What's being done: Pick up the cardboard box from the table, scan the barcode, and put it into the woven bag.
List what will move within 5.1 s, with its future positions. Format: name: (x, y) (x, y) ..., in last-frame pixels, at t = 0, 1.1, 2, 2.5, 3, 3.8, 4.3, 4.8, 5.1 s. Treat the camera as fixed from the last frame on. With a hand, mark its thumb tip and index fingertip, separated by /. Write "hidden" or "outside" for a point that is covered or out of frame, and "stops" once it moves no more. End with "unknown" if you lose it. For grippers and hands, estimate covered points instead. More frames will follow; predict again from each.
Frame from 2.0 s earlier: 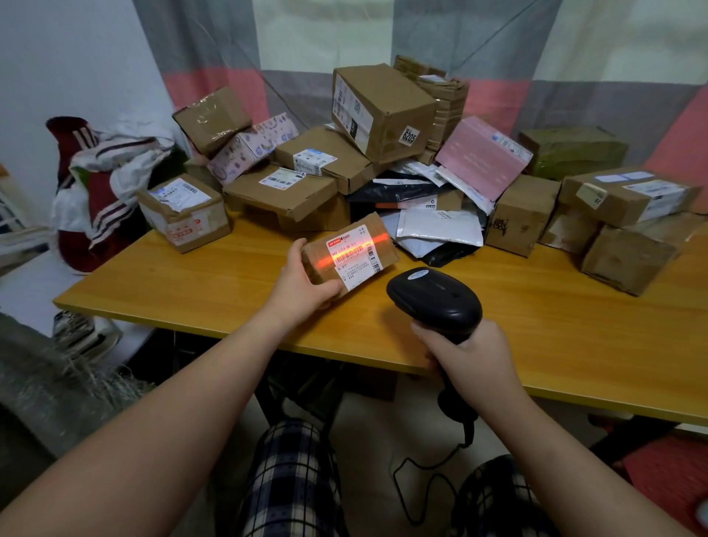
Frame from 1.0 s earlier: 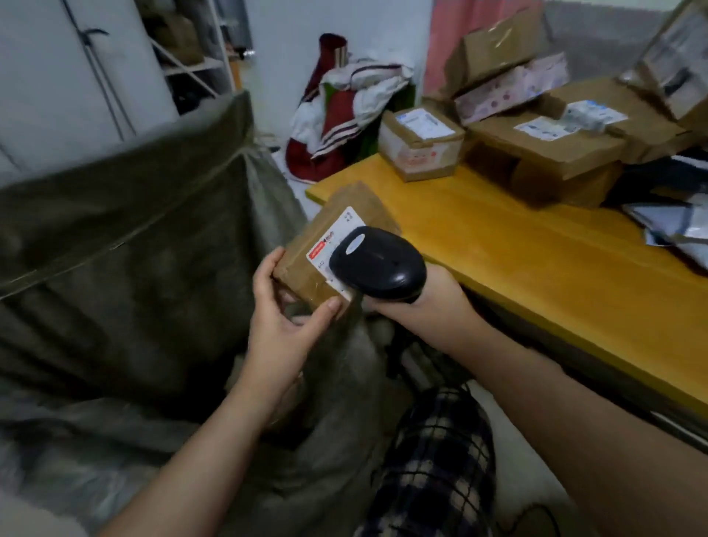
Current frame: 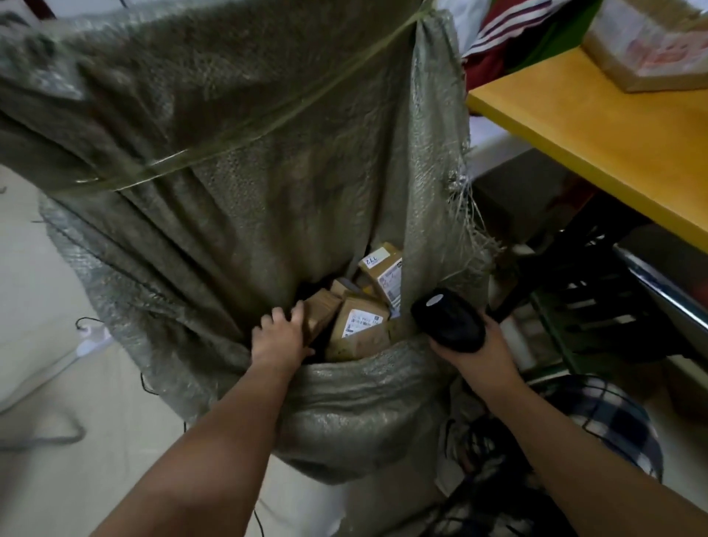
black barcode scanner: (450, 323) outside outside hidden hidden hidden hidden (577, 280) (489, 305)
cube cardboard box with white tape: (655, 39) (675, 18) outside outside outside outside outside (371, 217) (352, 253)
left hand: (313, 346)/(296, 301) (706, 57)/outside outside outside outside outside outside (387, 262)/(326, 229) (365, 272)/(318, 262)
right hand: (427, 344)/(463, 306) outside outside unknown

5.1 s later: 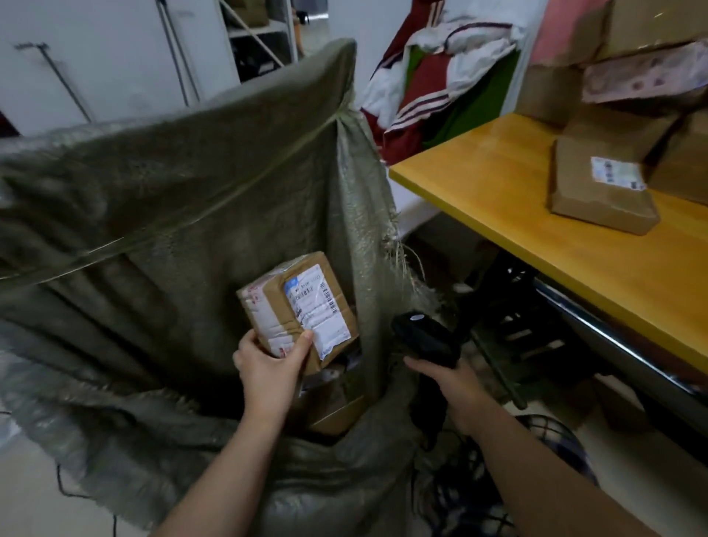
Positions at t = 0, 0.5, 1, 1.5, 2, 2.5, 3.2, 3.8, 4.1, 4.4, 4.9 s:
black barcode scanner: (427, 352) (583, 295) (707, 357) (701, 304) outside outside outside outside outside (699, 358) (397, 332)
cube cardboard box with white tape: (299, 312) (300, 302) (363, 326) hidden hidden hidden hidden hidden hidden hidden hidden
flat cardboard box: (603, 186) (603, 186) (603, 186) (603, 186) (608, 169) (705, 284) outside outside outside (539, 247) (261, 296)
large gray-green woven bag: (199, 299) (209, 334) (276, 344) (497, 306) stops
left hand: (311, 332)/(264, 326) (314, 315)/(258, 305) (371, 326)/(319, 316) (538, 233)/(519, 201) (676, 216)/(607, 182) (706, 349)/(671, 286) outside/(694, 292) outside outside/(699, 270) (479, 308)/(459, 295) (264, 371)/(231, 355)
right hand: (399, 361)/(410, 346) (518, 297)/(503, 269) (626, 344)/(660, 335) (658, 284)/(674, 268) outside outside outside outside outside (635, 380)/(670, 355) (378, 361)/(393, 344)

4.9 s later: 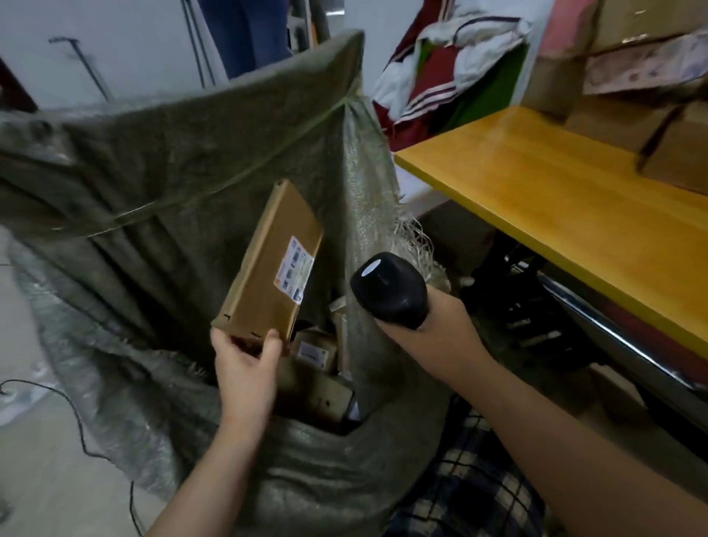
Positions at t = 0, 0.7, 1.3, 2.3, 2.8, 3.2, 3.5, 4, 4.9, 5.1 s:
black barcode scanner: (391, 292) (504, 276) outside outside outside outside outside outside outside hidden
long taped cardboard box: (650, 22) (650, 22) (650, 22) outside outside outside outside outside outside outside
left hand: (272, 328)/(243, 312) (381, 252)/(373, 236) outside outside outside outside outside outside outside outside
right hand: (373, 317)/(387, 304) (472, 294)/(493, 274) outside outside outside outside outside outside outside outside

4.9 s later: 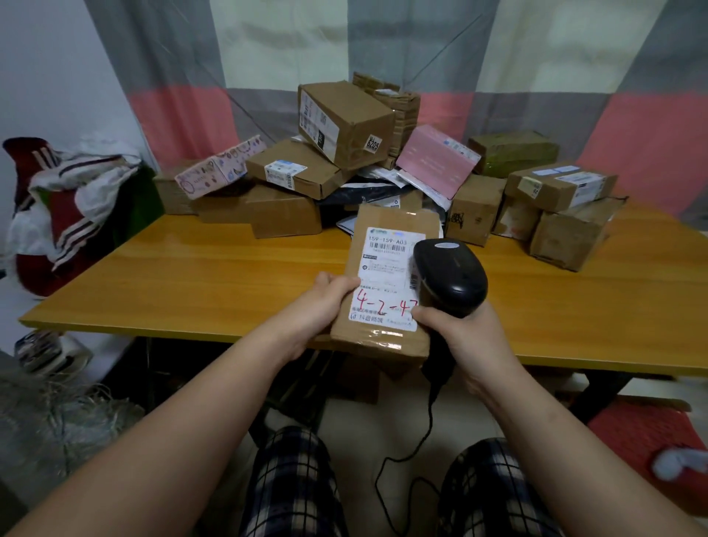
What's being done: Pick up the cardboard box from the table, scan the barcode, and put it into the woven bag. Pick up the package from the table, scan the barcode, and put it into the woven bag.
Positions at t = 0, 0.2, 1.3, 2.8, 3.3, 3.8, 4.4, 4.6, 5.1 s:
black barcode scanner: (447, 290) (480, 258) (446, 296) (155, 434) (161, 397) (216, 345) (233, 350) (291, 317) (489, 274)
long taped cardboard box: (387, 281) (391, 273) (348, 237) (45, 521) outside (48, 492) outside hidden hidden
large gray-green woven bag: (50, 437) (50, 437) (50, 437) (50, 437) outside outside outside outside hidden
left hand: (359, 274)/(350, 286) (360, 280)/(347, 269) (350, 271)/(317, 242) (79, 527)/(37, 531) outside (62, 494)/(27, 512) (92, 405)/(75, 381) (180, 341)/(166, 317) (402, 263)/(393, 239)
right hand: (409, 309)/(422, 278) (438, 265)/(449, 239) (420, 311)/(424, 332) (118, 486)/(144, 439) (146, 445)/(141, 415) (202, 396)/(195, 384) (207, 385)/(222, 367) (265, 332)/(280, 340) (464, 256)/(462, 263)

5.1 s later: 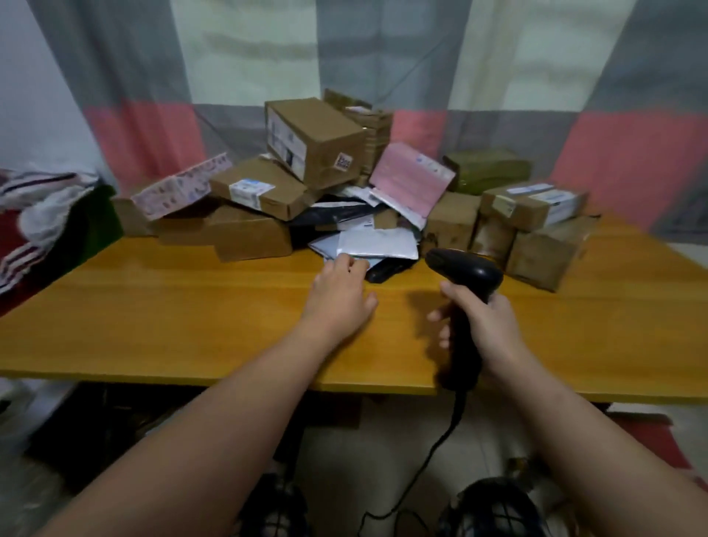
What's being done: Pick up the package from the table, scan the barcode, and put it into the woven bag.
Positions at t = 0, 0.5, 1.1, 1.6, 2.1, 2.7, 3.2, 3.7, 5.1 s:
black barcode scanner: (465, 301) (484, 301) (481, 305) (459, 315) (448, 312) (427, 331) (420, 332) (456, 327) (474, 291)
white plastic mailer: (377, 242) (378, 242) (358, 267) (377, 314) (378, 347) (368, 349) (371, 339) (383, 320) (370, 286)
left hand: (376, 288)/(366, 262) (387, 247)/(390, 237) (317, 239)/(322, 244) (373, 351)/(361, 322) (328, 326)/(355, 325) (349, 323)/(318, 315) (359, 309)/(338, 311) (356, 331)/(346, 331) (332, 265)/(294, 233)
right hand: (438, 282)/(436, 289) (475, 276)/(459, 291) (474, 279)/(458, 294) (442, 294)/(434, 302) (421, 303)/(416, 305) (398, 333)/(399, 337) (392, 334)/(398, 338) (424, 331)/(431, 321) (427, 288)/(432, 278)

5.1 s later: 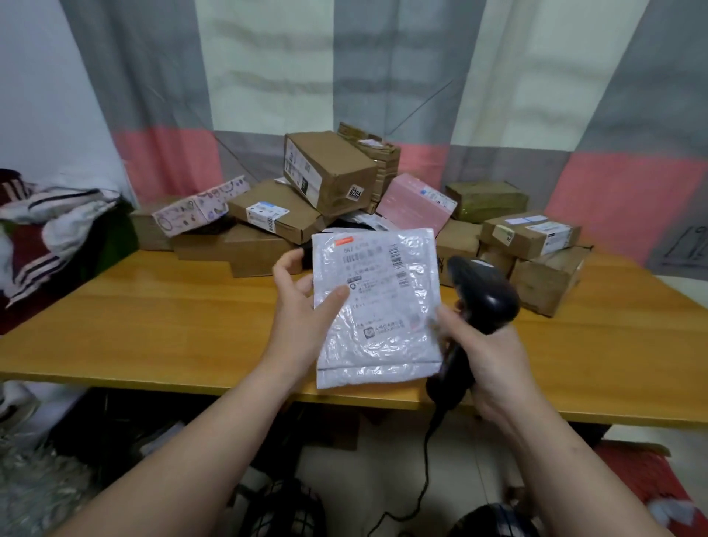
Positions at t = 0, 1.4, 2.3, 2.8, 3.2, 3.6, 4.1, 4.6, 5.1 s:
black barcode scanner: (476, 314) (430, 329) (448, 276) (424, 296) (224, 344) (23, 476) outside (134, 459) (323, 350)
white plastic mailer: (376, 307) (353, 283) (367, 305) (349, 320) (159, 365) outside outside outside hidden
left hand: (345, 286)/(311, 255) (323, 247)/(336, 243) (336, 284)/(339, 279) (314, 300)/(318, 290) (125, 378)/(121, 360) outside outside outside (228, 368)/(224, 341)
right hand: (433, 310)/(437, 301) (397, 344)/(405, 353) (409, 281)/(424, 292) (383, 298)/(402, 314) (202, 384)/(216, 392) (6, 536)/(3, 484) outside (116, 493)/(113, 473) (295, 362)/(307, 366)

